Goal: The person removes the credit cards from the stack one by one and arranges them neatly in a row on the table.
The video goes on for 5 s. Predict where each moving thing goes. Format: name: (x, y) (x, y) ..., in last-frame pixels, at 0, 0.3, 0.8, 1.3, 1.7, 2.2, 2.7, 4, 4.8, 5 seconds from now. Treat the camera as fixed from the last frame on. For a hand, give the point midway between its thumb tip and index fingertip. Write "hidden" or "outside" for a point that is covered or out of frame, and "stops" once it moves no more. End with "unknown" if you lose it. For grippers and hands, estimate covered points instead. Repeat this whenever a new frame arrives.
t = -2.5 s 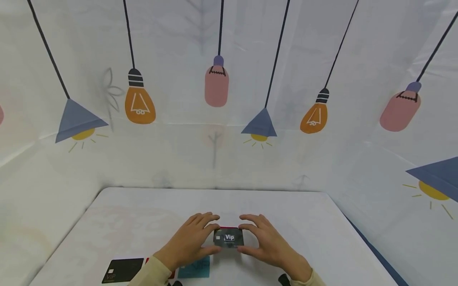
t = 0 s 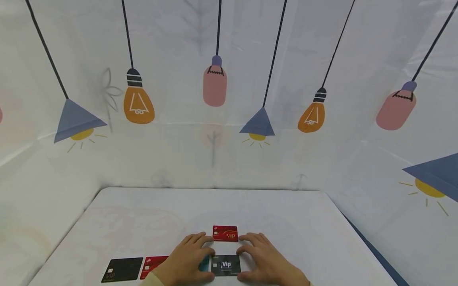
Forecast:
left hand: (216, 272) (216, 272) (211, 253) (209, 237) (213, 237) stops
right hand: (236, 270) (236, 271) (241, 262) (247, 253) (250, 248) (242, 240) (235, 237) (232, 238) stops

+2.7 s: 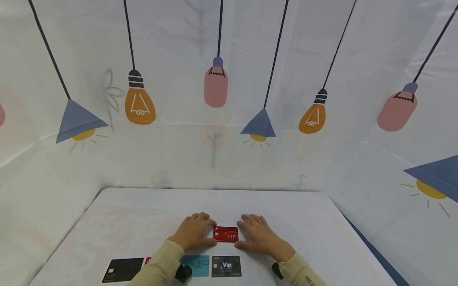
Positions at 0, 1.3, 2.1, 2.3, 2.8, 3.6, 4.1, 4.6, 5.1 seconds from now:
red VIP card: (226, 234) (225, 234) (224, 235) (225, 235) (226, 235) (236, 246) (246, 250) (254, 260) (258, 265)
left hand: (216, 237) (216, 236) (214, 236) (215, 237) (218, 240) (228, 250) (237, 255) (245, 265) (249, 272)
right hand: (236, 238) (232, 239) (232, 240) (233, 240) (235, 242) (247, 252) (256, 256) (264, 266) (268, 270)

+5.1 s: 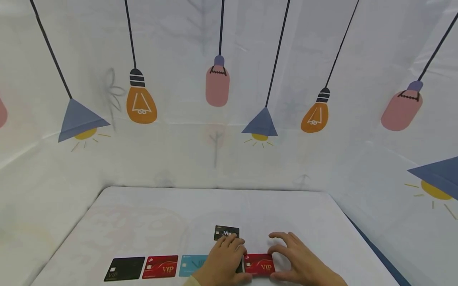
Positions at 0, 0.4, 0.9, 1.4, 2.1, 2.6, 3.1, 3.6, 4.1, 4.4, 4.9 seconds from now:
left hand: (250, 271) (250, 272) (250, 272) (251, 272) (235, 251) (218, 237) stops
right hand: (269, 270) (269, 270) (269, 271) (269, 268) (268, 260) (267, 257) (263, 251) (249, 243) (237, 237) (236, 240) (235, 242)

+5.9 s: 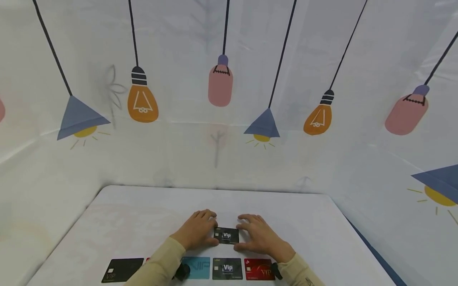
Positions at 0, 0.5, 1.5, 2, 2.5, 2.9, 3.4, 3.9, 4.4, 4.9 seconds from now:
dark gray Vip card: (226, 236) (228, 237) (229, 237) (232, 239) (240, 240) (245, 245) (257, 250) (270, 254) (281, 260) (289, 267)
left hand: (217, 238) (218, 240) (220, 242) (222, 243) (230, 244) (236, 249) (248, 255) (261, 259) (272, 266) (280, 274)
right hand: (235, 242) (234, 242) (237, 241) (241, 243) (250, 243) (255, 250) (267, 255) (281, 259) (291, 265) (299, 272)

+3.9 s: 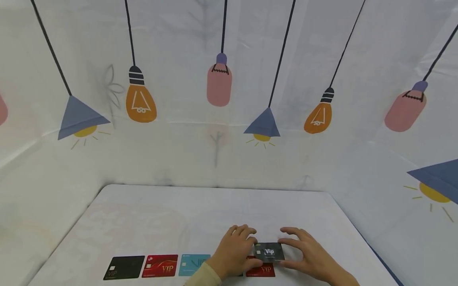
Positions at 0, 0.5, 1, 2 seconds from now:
dark gray Vip card: (269, 252) (280, 257) (288, 264) (287, 265)
left hand: (261, 256) (271, 263) (280, 271) (277, 271)
right hand: (280, 256) (290, 263) (298, 269) (298, 268)

